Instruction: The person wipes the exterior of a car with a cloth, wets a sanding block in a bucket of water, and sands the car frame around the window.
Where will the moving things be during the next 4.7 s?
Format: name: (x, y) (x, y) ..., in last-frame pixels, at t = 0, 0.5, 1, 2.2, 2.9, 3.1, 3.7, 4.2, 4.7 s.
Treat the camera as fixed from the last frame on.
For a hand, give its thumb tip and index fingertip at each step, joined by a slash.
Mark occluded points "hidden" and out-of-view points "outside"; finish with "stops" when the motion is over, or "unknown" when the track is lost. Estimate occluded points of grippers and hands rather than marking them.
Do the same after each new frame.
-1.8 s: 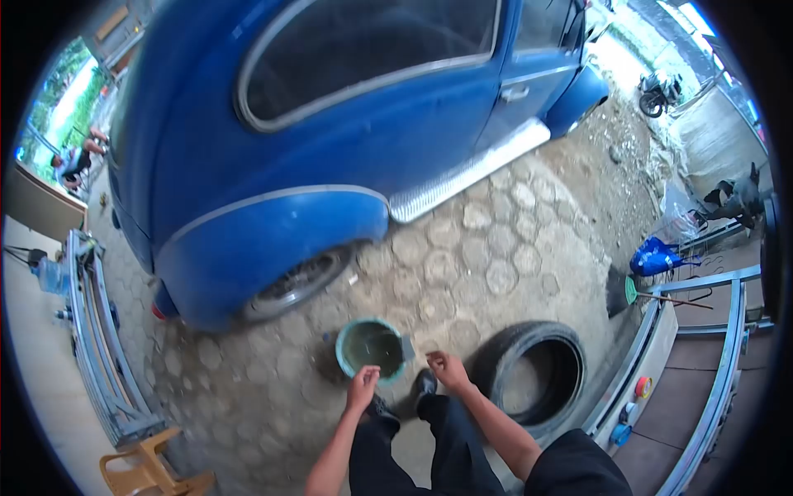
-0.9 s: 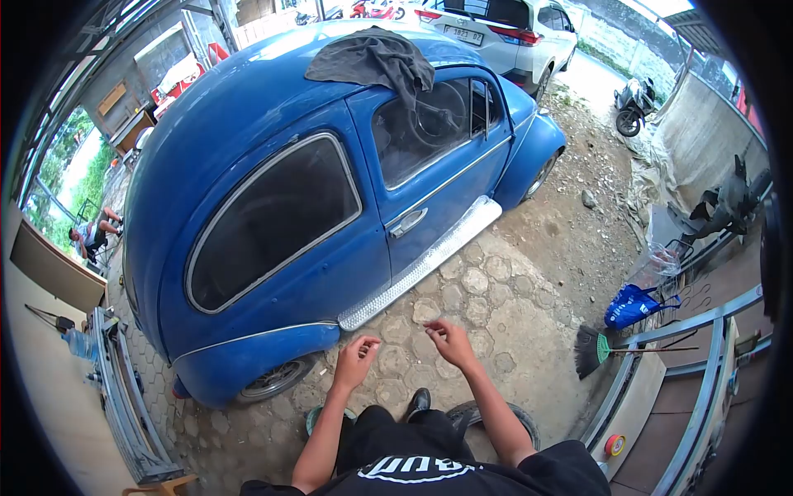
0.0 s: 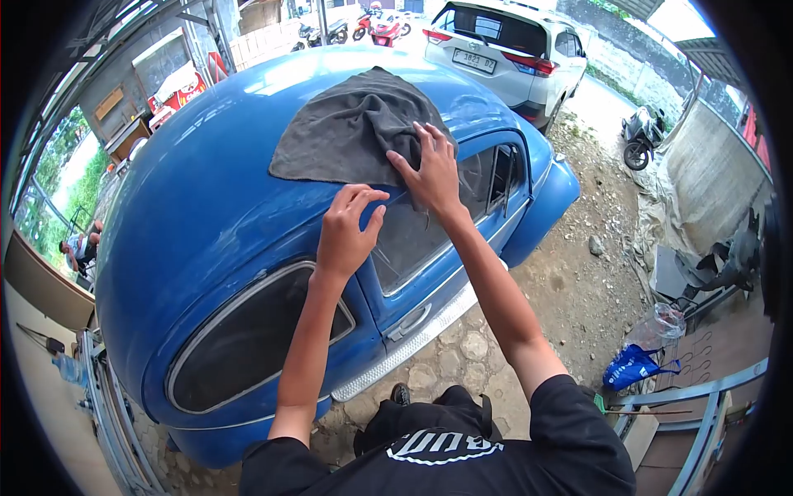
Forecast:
gray cloth: (359, 128) (401, 199) (432, 374) outside (298, 472) (285, 462) (268, 435) (285, 423) (304, 415)
left hand: (380, 208)/(382, 196) (398, 215)/(375, 190) (401, 361)/(385, 348) outside/(287, 494) (247, 473)/(245, 466) (231, 448)/(230, 441) stops
right hand: (396, 154)/(415, 129) (434, 225)/(421, 231) (451, 370)/(433, 358) outside (306, 465)/(297, 466) (285, 465)/(285, 462) (253, 437)/(264, 431) (264, 427)/(273, 422) (296, 414)/(304, 413)

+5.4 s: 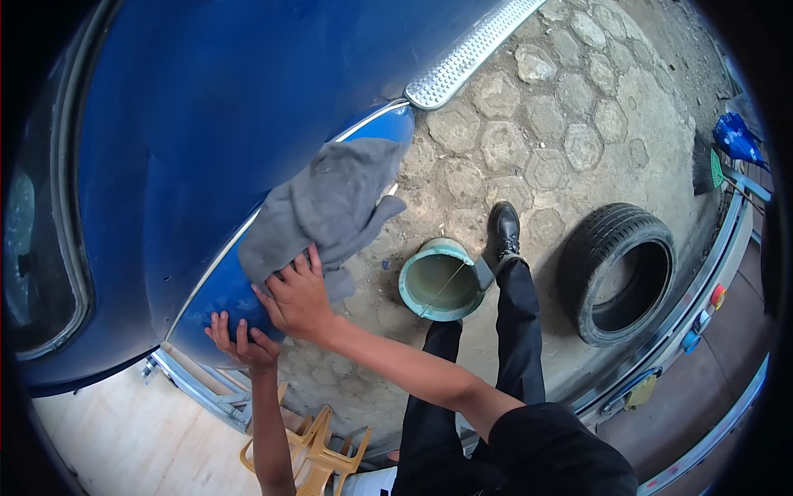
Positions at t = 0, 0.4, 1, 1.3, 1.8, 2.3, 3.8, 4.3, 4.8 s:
gray cloth: (322, 211) (374, 151) (367, 179) (247, 275) (292, 243) (287, 293) (262, 267) (242, 271) (218, 305)
left hand: (248, 327)/(239, 319) (249, 330)/(240, 325) (256, 330)/(246, 322) (227, 378)/(212, 361) (235, 386)/(234, 372) (355, 368)/(359, 366) (223, 350)/(208, 339) (215, 354)/(195, 339) (242, 379)/(224, 367)
right hand: (261, 280)/(270, 259) (350, 168)/(364, 159) (333, 209)/(348, 190) (218, 357)/(210, 335) (269, 281)/(280, 252) (253, 344)/(252, 325) (230, 328)/(224, 311) (240, 329)/(228, 315) (203, 363)/(198, 353)

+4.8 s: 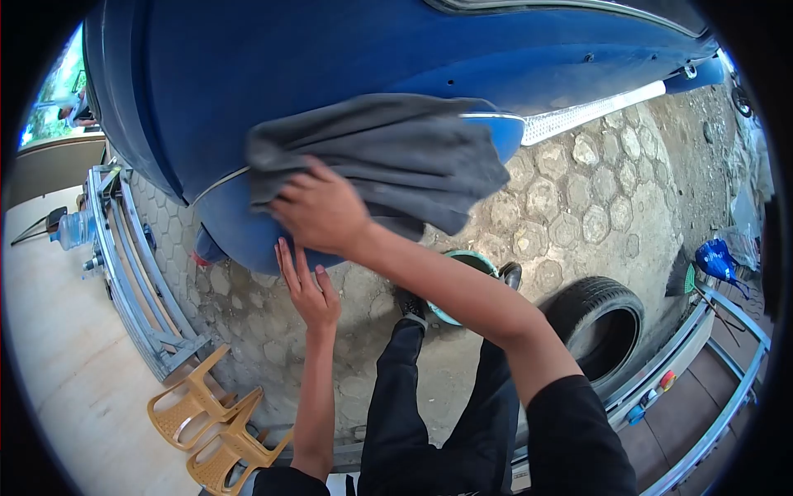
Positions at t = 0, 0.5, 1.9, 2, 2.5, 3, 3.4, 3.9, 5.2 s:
gray cloth: (378, 159) (465, 143) (482, 198) (518, 187) (683, 362) (699, 431) hidden hidden hidden
left hand: (314, 266)/(297, 242) (290, 261)/(283, 236) (453, 248)/(450, 214) (499, 252)/(496, 211) (658, 353)/(662, 334) (721, 408)/(716, 396) (760, 309)/(760, 280) unknown
right hand: (288, 217)/(285, 204) (412, 180)/(414, 166) (516, 160)/(506, 154) (531, 182)/(520, 179) (716, 366)/(708, 353) (712, 416)/(739, 390) unknown

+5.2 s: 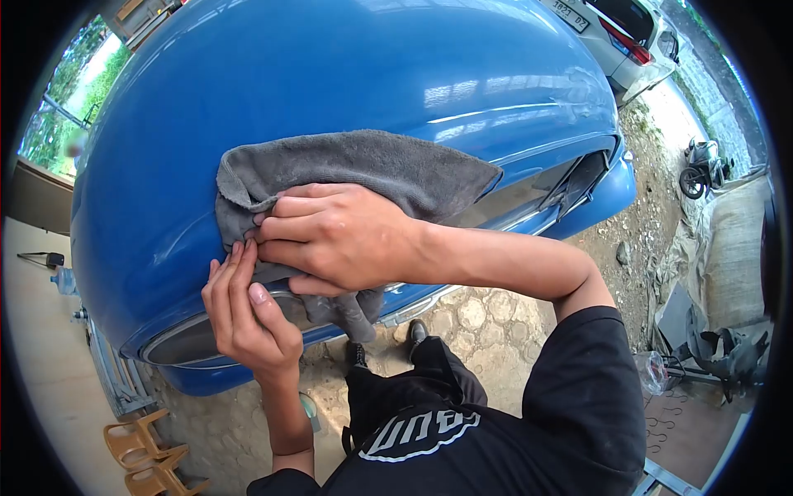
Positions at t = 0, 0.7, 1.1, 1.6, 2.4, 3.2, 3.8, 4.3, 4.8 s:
gray cloth: (353, 180) (575, 112) (573, 111) (239, 209) (240, 254) (533, 154) (511, 134) (594, 120) (608, 146)
left hand: (261, 278)/(254, 236) (580, 182)/(573, 136) (409, 269)/(414, 244) (152, 317)/(149, 295) (158, 326)/(169, 287) (517, 181)/(512, 138) (447, 213)/(449, 198) (482, 162)/(477, 153) (480, 102)/(467, 93)
right hand: (304, 281)/(284, 243) (580, 141)/(572, 129) (574, 113)/(575, 97) (214, 265)/(187, 249) (197, 325)/(191, 300) (497, 172)/(512, 152) (477, 151)/(474, 114) (580, 118)/(585, 105) (615, 118)/(617, 112)

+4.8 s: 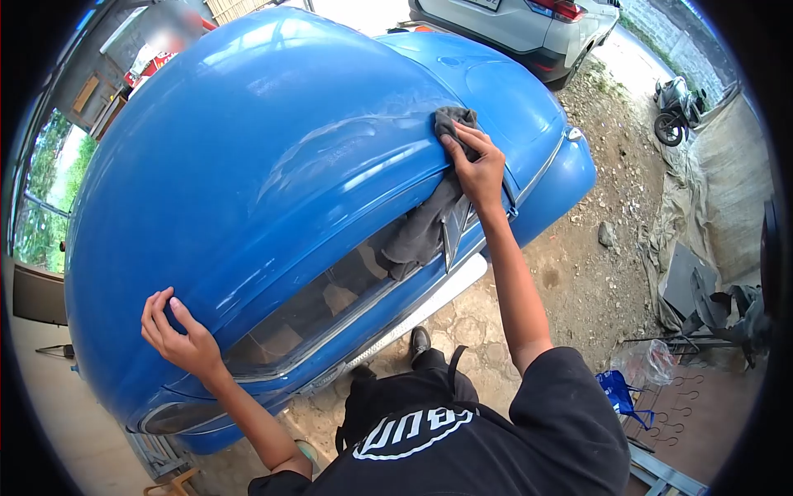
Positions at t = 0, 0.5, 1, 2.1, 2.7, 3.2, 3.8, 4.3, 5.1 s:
gray cloth: (440, 186) (302, 235) (378, 197) (388, 201) (413, 191) (171, 283) (118, 250) stops
left hand: (170, 300)/(168, 290) (170, 303)/(171, 293) (171, 314)/(175, 302) (216, 269)/(219, 262) (247, 301)/(248, 292) (200, 380)/(161, 353) (150, 416)/(147, 415) (318, 479)/(315, 474) outside
right hand: (442, 139)/(449, 125) (236, 278)/(222, 258) (333, 146)/(336, 126) (357, 112)/(363, 96) (398, 133)/(405, 120) (47, 224)/(61, 183) (134, 322)/(130, 302) (352, 445)/(344, 434) (387, 473)/(390, 467)

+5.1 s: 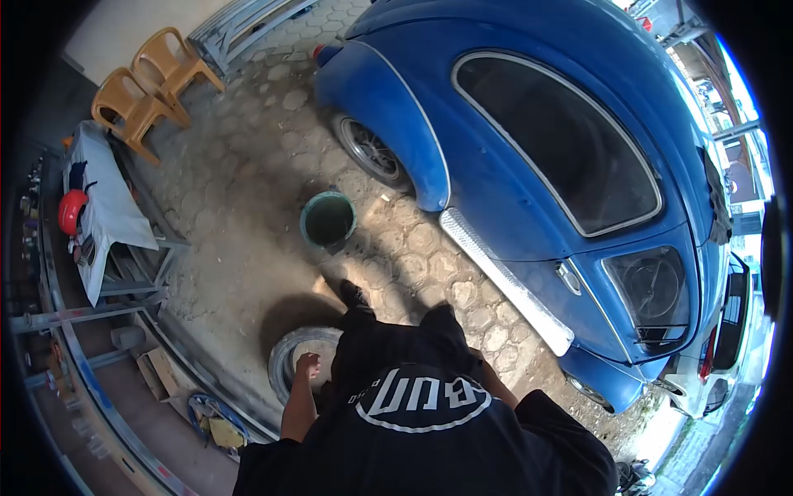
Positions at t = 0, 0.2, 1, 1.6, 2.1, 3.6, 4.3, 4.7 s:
sanding block with sandpaper: (335, 246) (335, 246) (335, 246) (335, 250) (336, 229) (329, 218) (324, 227) (323, 218)
left hand: (318, 355)/(320, 357) (289, 331)/(292, 334) (240, 278)/(240, 280) (254, 263)/(257, 256) (255, 265)/(258, 258) (257, 269)/(258, 262) (258, 262)/(258, 258) (269, 234)/(273, 234)
right hand: (458, 358)/(460, 356) (445, 349)/(449, 347) (355, 231)/(354, 237) (332, 255)/(344, 263) (330, 235)/(334, 237) (324, 227)/(326, 226) (320, 234)/(323, 235) (314, 223)/(320, 224)

